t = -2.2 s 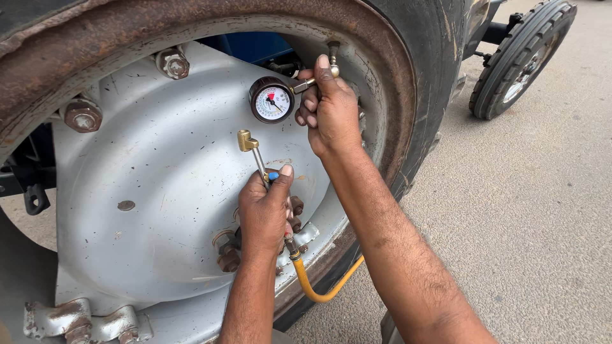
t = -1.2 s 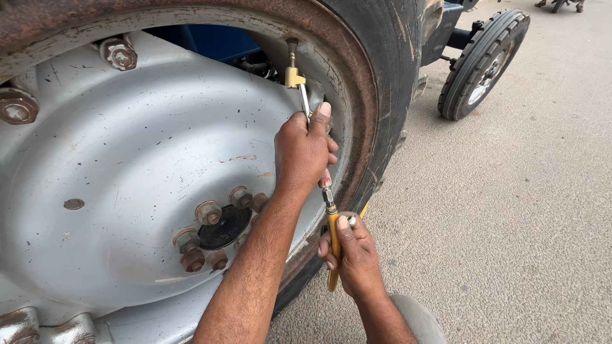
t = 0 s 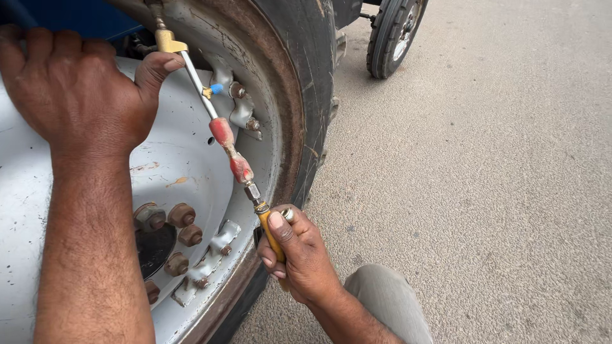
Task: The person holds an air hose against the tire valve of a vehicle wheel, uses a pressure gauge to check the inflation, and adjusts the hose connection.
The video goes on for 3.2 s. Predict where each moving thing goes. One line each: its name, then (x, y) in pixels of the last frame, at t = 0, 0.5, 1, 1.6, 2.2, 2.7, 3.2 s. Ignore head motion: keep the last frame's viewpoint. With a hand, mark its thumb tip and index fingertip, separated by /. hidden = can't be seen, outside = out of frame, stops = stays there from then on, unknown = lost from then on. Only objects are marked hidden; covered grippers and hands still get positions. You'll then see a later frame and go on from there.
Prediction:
left hand: (155, 88)/(94, 74) (154, 85)/(90, 73) (156, 84)/(96, 72) (154, 88)/(96, 76) (155, 88)/(96, 76) (155, 88)/(97, 75) (169, 80)/(97, 53)

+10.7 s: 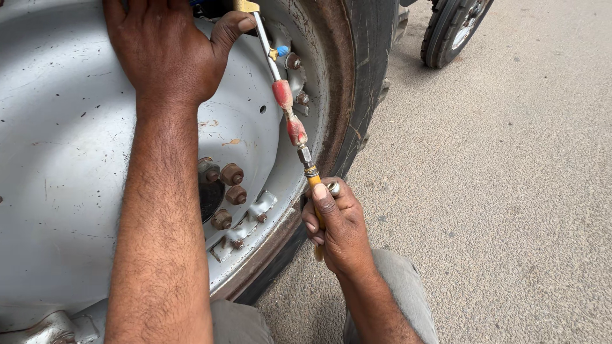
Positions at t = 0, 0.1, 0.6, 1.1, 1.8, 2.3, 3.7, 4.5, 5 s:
dial tire pressure gauge: (318, 197) (316, 197) (325, 194) (324, 194) (321, 195) (316, 197) (251, 135) (181, 53) (422, 264)
yellow air hose with inflator chuck: (290, 114) (290, 112) (290, 111) (288, 112) (290, 111) (292, 113) (229, 220) (218, 221) (225, 222)
right hand: (321, 187)/(313, 195) (322, 187)/(314, 196) (325, 187)/(316, 197) (324, 187)/(315, 197) (323, 188)/(314, 197) (322, 186)/(314, 195) (268, 82)/(264, 107) outside/(209, 23) (394, 251)/(354, 273)

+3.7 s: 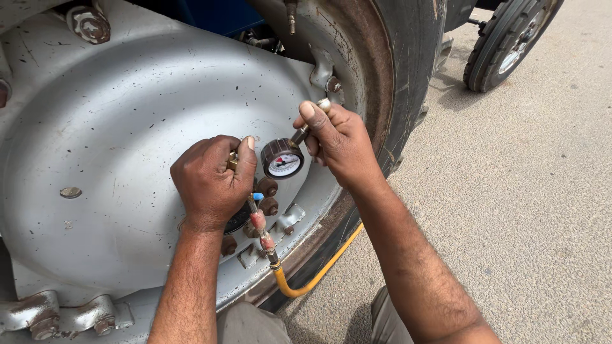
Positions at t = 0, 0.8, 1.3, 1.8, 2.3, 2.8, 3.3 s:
dial tire pressure gauge: (288, 154) (232, 79) (451, 296) (360, 206) (312, 158) (290, 138) (306, 196)
left hand: (246, 139)/(241, 153) (230, 146)/(228, 154) (234, 148)/(234, 158) (236, 145)/(235, 157) (235, 146)/(234, 157) (232, 149)/(232, 160) (233, 150)/(228, 174)
right hand: (308, 108)/(301, 128) (275, 21)/(258, 52) (423, 281)/(384, 297) unknown

